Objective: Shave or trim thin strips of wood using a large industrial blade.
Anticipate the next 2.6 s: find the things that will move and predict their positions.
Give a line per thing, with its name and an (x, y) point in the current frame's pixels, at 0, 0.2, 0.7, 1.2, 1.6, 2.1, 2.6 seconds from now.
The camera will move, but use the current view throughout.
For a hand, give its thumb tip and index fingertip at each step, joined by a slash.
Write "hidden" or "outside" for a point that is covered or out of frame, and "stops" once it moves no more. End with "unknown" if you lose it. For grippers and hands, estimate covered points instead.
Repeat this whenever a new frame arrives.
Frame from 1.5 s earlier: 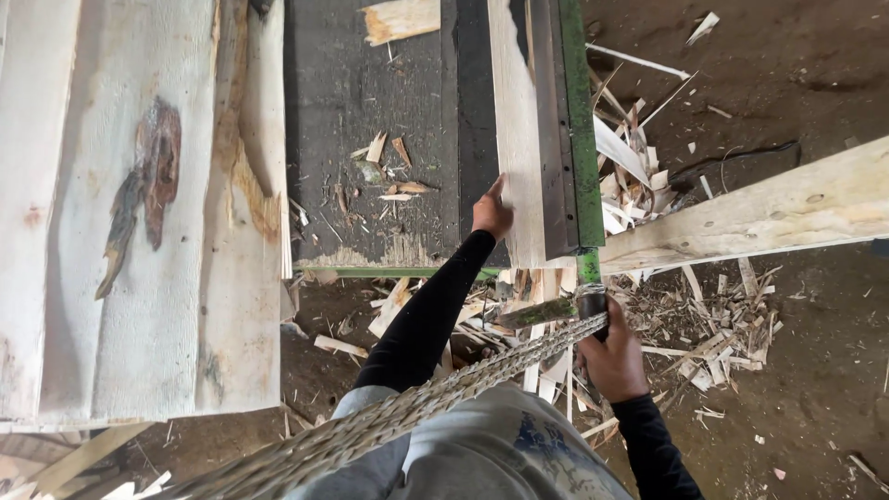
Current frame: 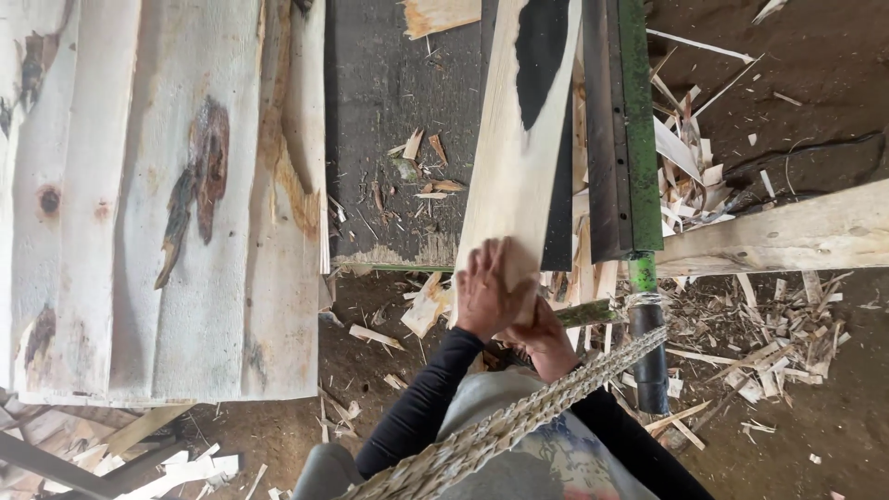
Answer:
pale wood veneer sheet: (511, 160) (521, 182) (507, 185) (463, 188) (498, 202) (549, 199) (513, 172)
narrow veneer offcut strip: hidden hidden (581, 200) (602, 279) hidden hidden hidden
left hand: (524, 276)/(489, 236) (468, 246)/(476, 241) (466, 238)/(467, 235) (457, 253)/(455, 261) (488, 279)/(484, 283) (509, 287)/(503, 263) (494, 260)/(485, 245)
right hand: (507, 326)/(507, 307) (538, 334)/(535, 302) (584, 331)/(572, 317) (590, 318)/(589, 330) (546, 318)/(543, 313) (551, 315)/(566, 326) (603, 319)/(596, 297)

